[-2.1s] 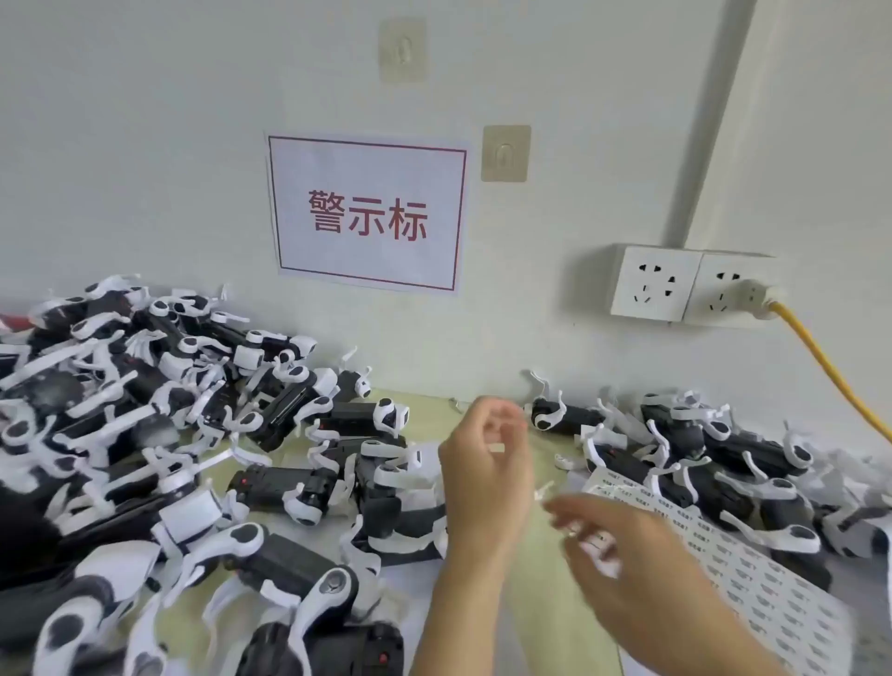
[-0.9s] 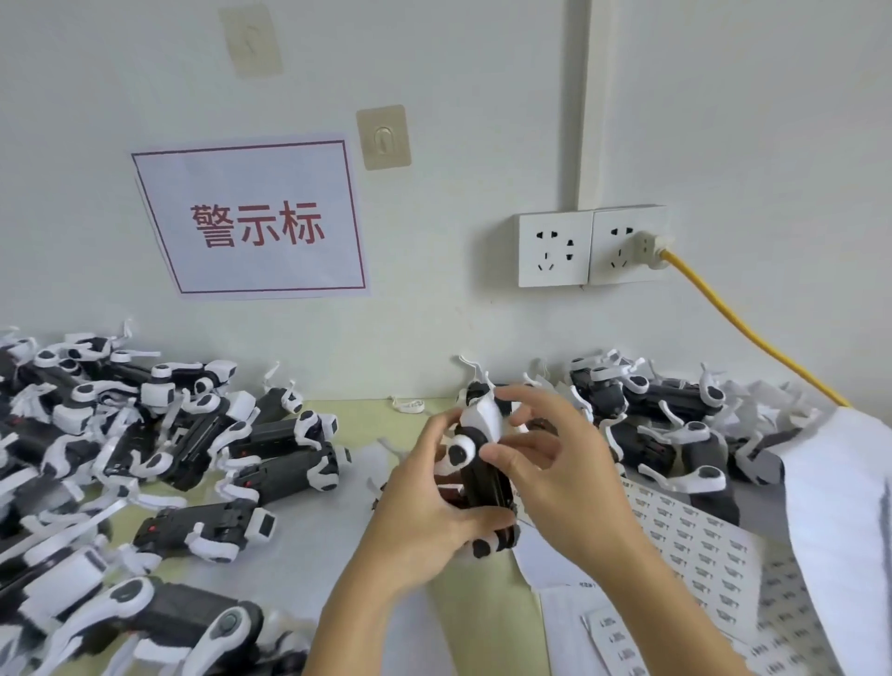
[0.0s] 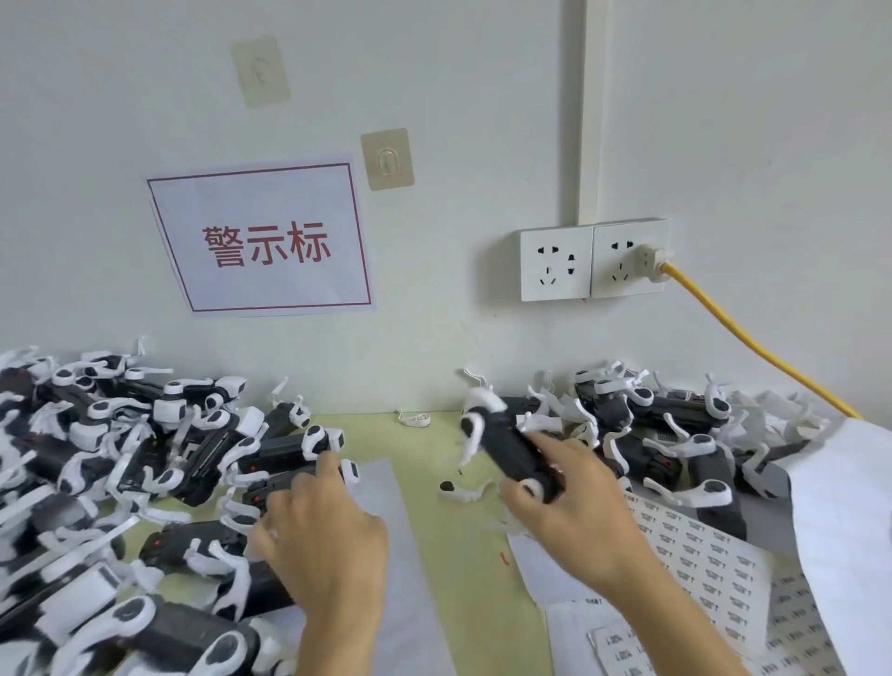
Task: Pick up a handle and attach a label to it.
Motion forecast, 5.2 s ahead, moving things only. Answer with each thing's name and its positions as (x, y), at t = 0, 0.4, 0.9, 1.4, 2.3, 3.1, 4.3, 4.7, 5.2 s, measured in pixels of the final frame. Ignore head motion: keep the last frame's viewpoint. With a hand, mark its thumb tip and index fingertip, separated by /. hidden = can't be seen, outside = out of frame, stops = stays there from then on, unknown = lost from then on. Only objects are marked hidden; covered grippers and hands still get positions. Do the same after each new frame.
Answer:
black handle with white legs: (513, 449) (474, 496) (424, 484) (404, 490) stops
black handle with white legs: (262, 585) (279, 581) stops
sheet of printed labels: (683, 560) (683, 560) (683, 560) (640, 560) (633, 541) (614, 531) (603, 554) (607, 545) (605, 610)
small label sticker: hidden hidden hidden hidden hidden hidden hidden (576, 468) (524, 451)
left hand: (347, 518)/(343, 466) (445, 510)/(481, 455) (421, 503)/(437, 458) (515, 500)/(537, 463) (611, 468)/(607, 446) (584, 462)/(585, 447) (583, 472)/(599, 473) (570, 465)/(585, 473) (521, 459)/(530, 461)
right hand: (508, 481)/(509, 466) (473, 529)/(448, 469) (685, 502)/(691, 511) (721, 565)/(766, 539) (621, 471)/(617, 504) (603, 455)/(592, 467) (591, 475)/(575, 485) (606, 470)/(590, 478) (678, 454)/(656, 430)

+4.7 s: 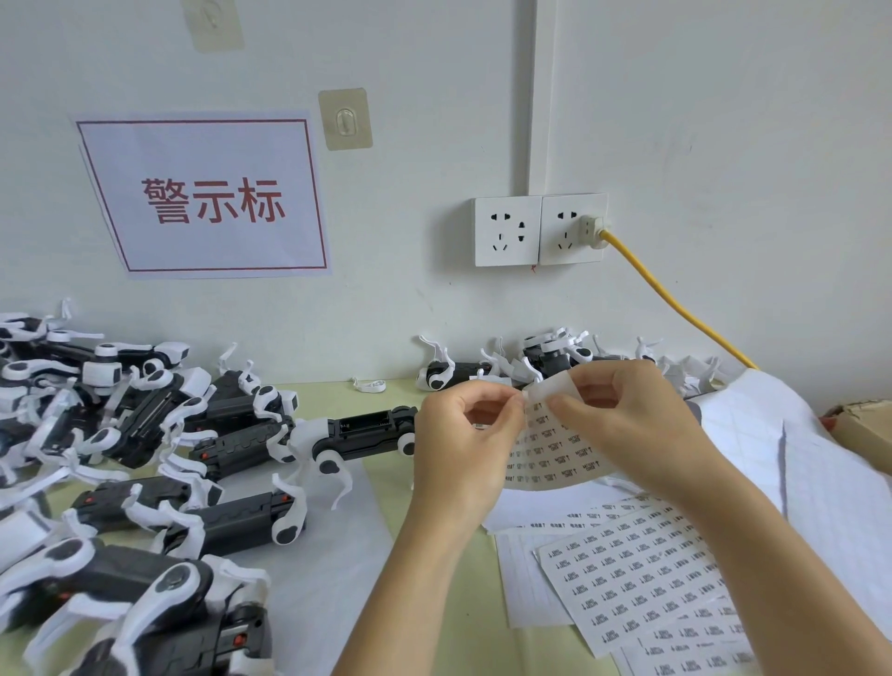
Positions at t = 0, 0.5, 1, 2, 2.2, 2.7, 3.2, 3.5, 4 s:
black handle with white legs: (362, 435) (362, 435) (362, 435) (405, 401) (457, 396) (488, 406) stops
sheet of printed labels: (549, 440) (547, 493) stops
small label sticker: (524, 397) (477, 388) (497, 401) (526, 389) (519, 386) (511, 403) (507, 407) (508, 405) hidden
left hand: (519, 397)/(532, 399) (475, 395)/(482, 395) (486, 401)/(500, 407) (425, 409)/(393, 400) (484, 401)/(459, 386) (519, 407)/(500, 351) (520, 415)/(505, 348) (526, 409)/(507, 345) (514, 400)/(509, 346)
right hand: (550, 397)/(536, 404) (611, 384)/(593, 367) (515, 412)/(467, 400) (531, 388)/(527, 406) (520, 379)/(521, 396) (512, 400)/(515, 403) stops

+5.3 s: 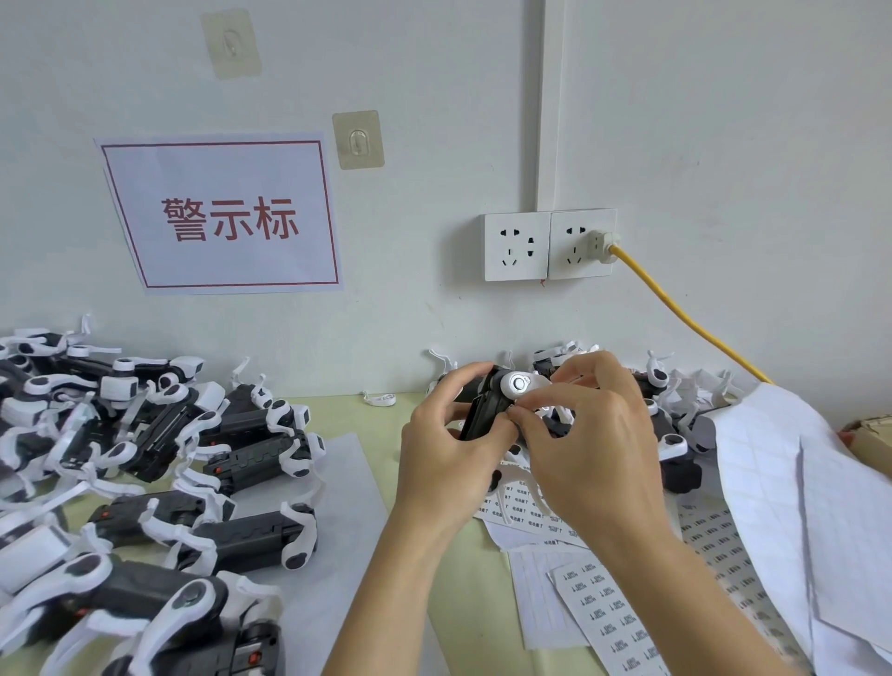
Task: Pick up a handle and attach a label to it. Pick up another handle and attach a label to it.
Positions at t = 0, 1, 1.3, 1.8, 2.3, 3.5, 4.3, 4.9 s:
black handle with white legs: (486, 418) (482, 423) (489, 422) (498, 423) (499, 414) (505, 397) (688, 369) hidden
small label sticker: hidden hidden hidden (511, 403) hidden (523, 403) (726, 366) hidden
left hand: (512, 413)/(513, 363) (482, 390)/(488, 359) (492, 392)/(495, 354) (493, 400)/(501, 351) (532, 412)/(512, 352) (442, 360)/(470, 399) (468, 379)/(501, 389) (500, 431)/(518, 425)
right hand: (512, 406)/(513, 403) (489, 417)/(497, 383) (500, 404)/(505, 377) (514, 402)/(510, 390) (560, 376)/(550, 341) (555, 388)/(551, 380) (759, 359)/(727, 388) (637, 415)/(604, 413)

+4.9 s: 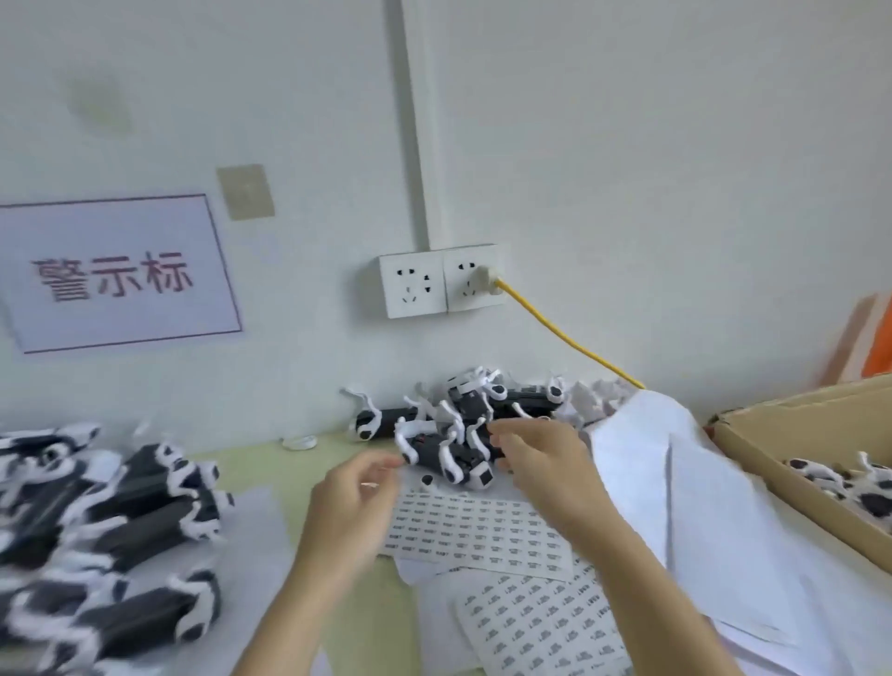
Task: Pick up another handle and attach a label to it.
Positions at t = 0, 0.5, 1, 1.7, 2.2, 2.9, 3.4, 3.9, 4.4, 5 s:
black handle with white legs: (146, 537) (146, 537) (143, 528) (198, 385) (339, 517) (277, 521) (350, 460) (462, 366) (432, 388) (432, 388)
black handle with white legs: (151, 492) (151, 492) (151, 492) (151, 492) (151, 492) (151, 492) (151, 492) (151, 492) (227, 443) (341, 370)
left hand: (395, 468)/(411, 461) (189, 491)/(223, 479) (189, 517)/(226, 480) (190, 378)/(186, 394) (343, 533)/(328, 515) (197, 520)/(237, 487) (360, 449)/(361, 462) (413, 382)/(417, 382) (224, 458)/(254, 434) (331, 338)/(312, 345)
right hand: (513, 439)/(488, 440) (461, 466)/(439, 457) (455, 468)/(437, 457) (474, 466)/(455, 455) (466, 469)/(451, 456) (495, 492)/(473, 486) (460, 466)/(438, 460) (457, 467)/(437, 456) (447, 476)/(425, 473) (418, 453)/(413, 437)

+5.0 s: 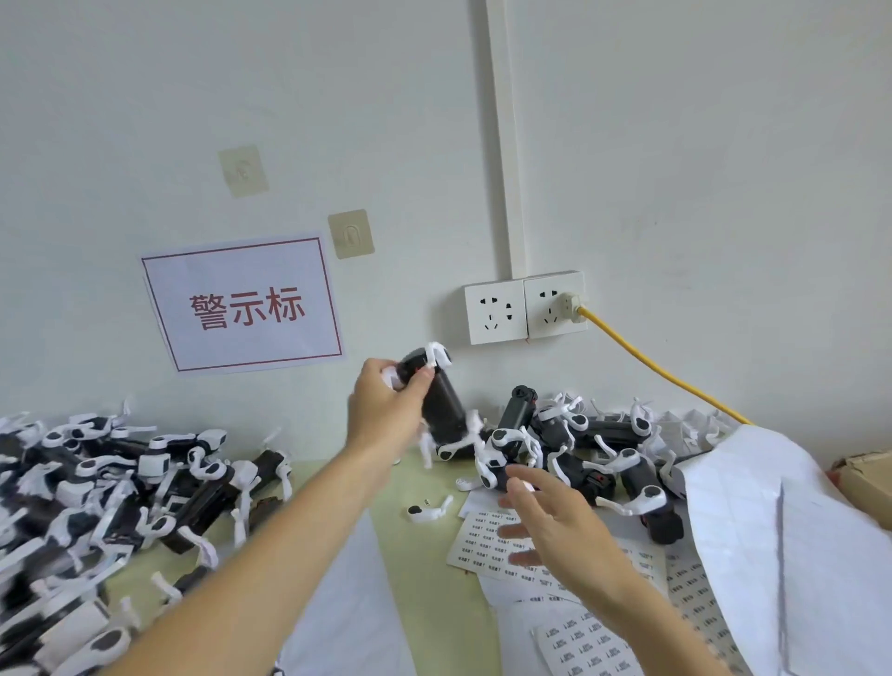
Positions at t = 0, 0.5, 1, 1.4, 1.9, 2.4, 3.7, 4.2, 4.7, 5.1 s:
black handle with white legs: (435, 397) (494, 436) (431, 472) (380, 519) (351, 552) stops
sheet of printed labels: (523, 555) (523, 555) (523, 555) (525, 560) (515, 523) (495, 508) (503, 552) (509, 548) (508, 543) (506, 540)
left hand: (423, 365)/(406, 372) (520, 472)/(483, 421) (452, 492)/(439, 445) (380, 526)/(384, 513) (491, 470)/(485, 429) (485, 476)/(496, 481) (510, 471)/(523, 480) (506, 475)/(518, 493) (502, 471)/(517, 481) (495, 468)/(506, 475)
right hand: (504, 479)/(498, 463) (530, 465)/(510, 481) (548, 511)/(537, 518) (578, 577)/(602, 529) (572, 483)/(578, 499) (540, 455)/(559, 403) (518, 476)/(510, 481) (518, 482)/(504, 486) (519, 480)/(508, 483) (523, 477)/(510, 480)

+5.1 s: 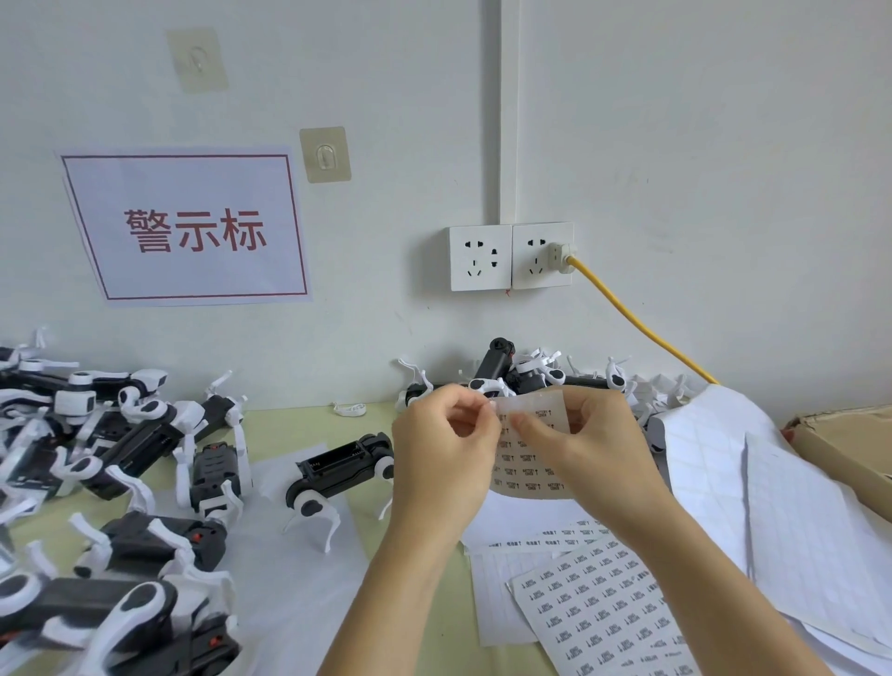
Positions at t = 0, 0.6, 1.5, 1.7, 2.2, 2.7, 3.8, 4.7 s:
black handle with white legs: (340, 470) (340, 470) (340, 470) (357, 456) (375, 423) (469, 416) stops
sheet of printed labels: (531, 449) (526, 516) stops
small label sticker: (496, 404) (460, 405) (517, 414) (517, 418) (514, 411) (493, 410) stops
left hand: (482, 406)/(496, 412) (453, 421)/(469, 420) (391, 428)/(394, 384) (367, 479)/(355, 449) (387, 439)/(373, 451) (495, 421)/(468, 388) (497, 434)/(491, 352) (499, 415)/(491, 356)
right hand: (514, 415)/(502, 415) (578, 424)/(555, 403) (530, 428)/(512, 413) (523, 435)/(514, 424) (509, 414)/(512, 412) (502, 401)/(496, 419) (501, 407)/(500, 425) (495, 406)/(495, 420)

